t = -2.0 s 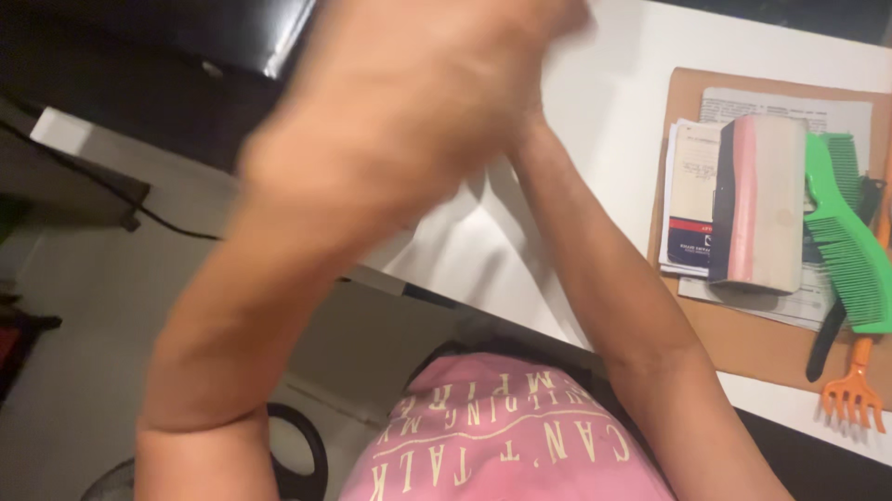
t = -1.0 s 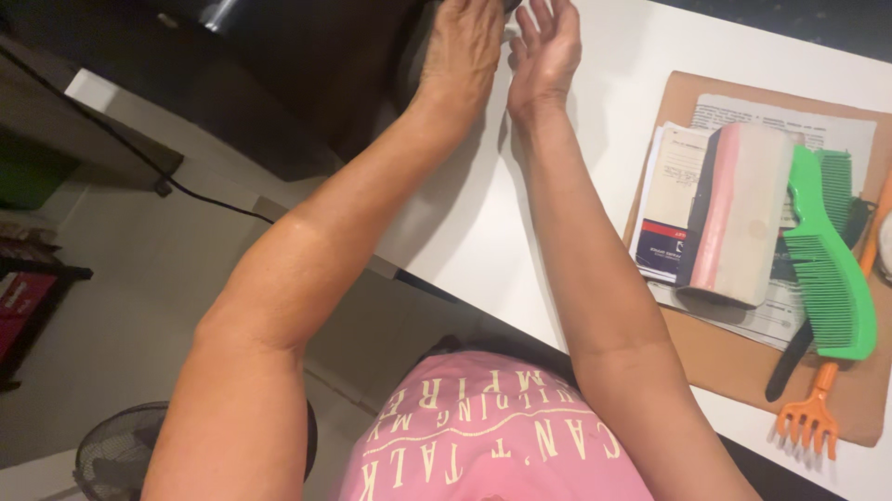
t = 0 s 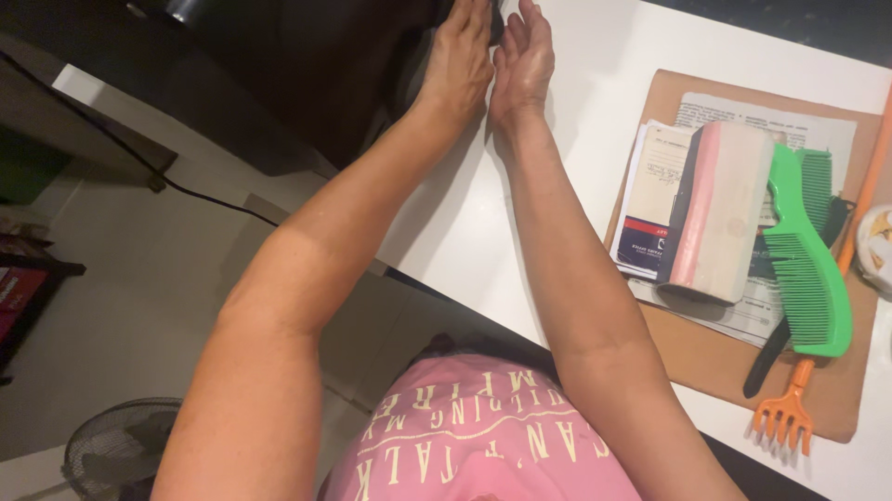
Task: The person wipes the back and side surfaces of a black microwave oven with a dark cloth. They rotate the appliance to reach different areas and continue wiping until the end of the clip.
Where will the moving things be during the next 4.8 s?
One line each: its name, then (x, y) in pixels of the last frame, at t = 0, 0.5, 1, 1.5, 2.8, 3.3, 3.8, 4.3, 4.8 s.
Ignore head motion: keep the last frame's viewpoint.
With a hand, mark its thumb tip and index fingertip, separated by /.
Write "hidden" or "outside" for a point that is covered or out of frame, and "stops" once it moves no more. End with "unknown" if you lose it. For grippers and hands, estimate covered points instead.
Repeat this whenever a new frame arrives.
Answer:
dark cloth: (424, 58) (434, 62) (425, 75) (423, 81) (387, 127) (371, 146) (350, 168) (327, 176) (307, 172)
left hand: (470, 76)/(474, 42) (478, 84)/(486, 40) (467, 94)/(472, 49) (469, 101)/(474, 60) (418, 168)/(418, 129) (398, 186)/(400, 142) (385, 208)/(386, 160) (373, 210)/(377, 171) (358, 201)/(363, 161)
right hand: (543, 9)/outside (538, 11)/outside (514, 3)/outside (496, 8)/outside (420, 22)/(415, 14) (408, 24)/(412, 10) (407, 27)/(415, 8) (407, 29)/(415, 3) (407, 26)/outside

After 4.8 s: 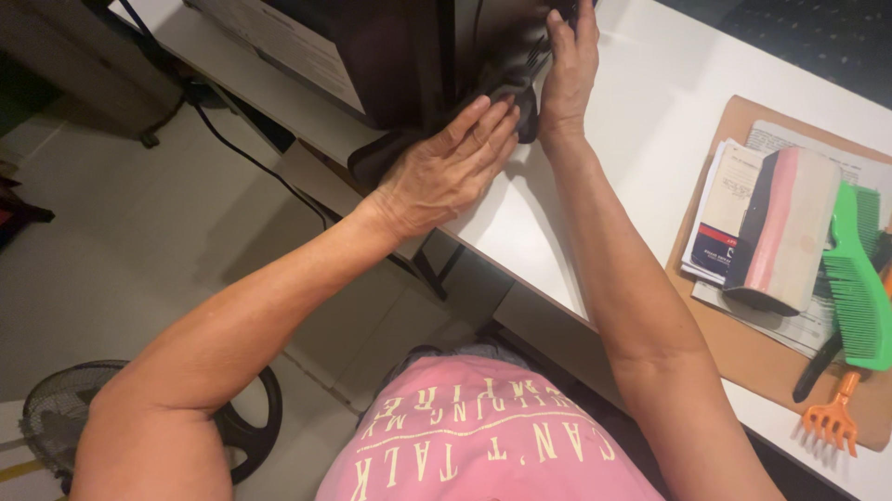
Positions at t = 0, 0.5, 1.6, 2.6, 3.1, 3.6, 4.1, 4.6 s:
dark cloth: (449, 122) (448, 99) (436, 84) hidden hidden outside outside outside
left hand: (488, 162)/(508, 124) (495, 137)/(523, 100) (547, 57)/outside unknown
right hand: (558, 11)/outside (565, 12)/outside outside outside outside outside outside outside

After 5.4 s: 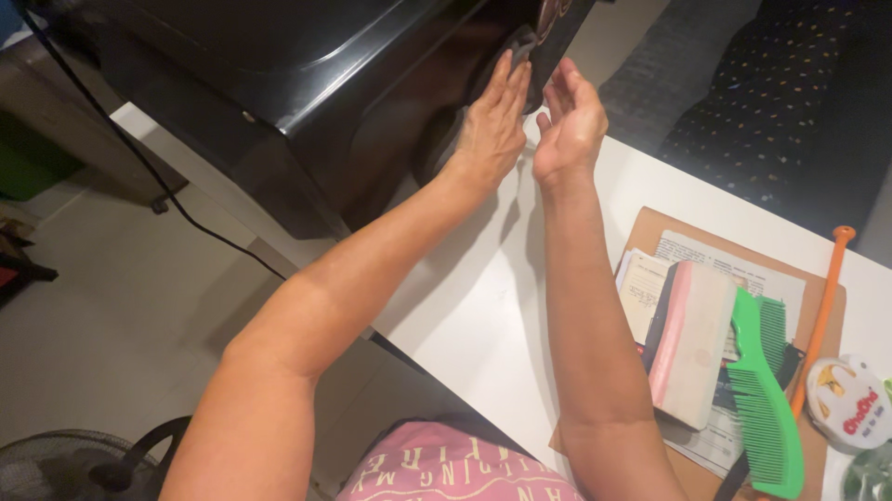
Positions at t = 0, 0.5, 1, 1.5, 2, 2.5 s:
dark cloth: (481, 97) (477, 116) (477, 130) (479, 135) (475, 136) (474, 146)
left hand: (500, 137)/(501, 109) (502, 151)/(508, 116) (498, 158)/(511, 123) (506, 157)/(521, 119) (508, 156)/(524, 119) (501, 162)/(522, 126)
right hand: (577, 70)/(565, 52) (575, 69)/(559, 53) (557, 70)/(538, 53) (547, 73)/(529, 54) (542, 70)/(527, 50) (529, 74)/(522, 49)

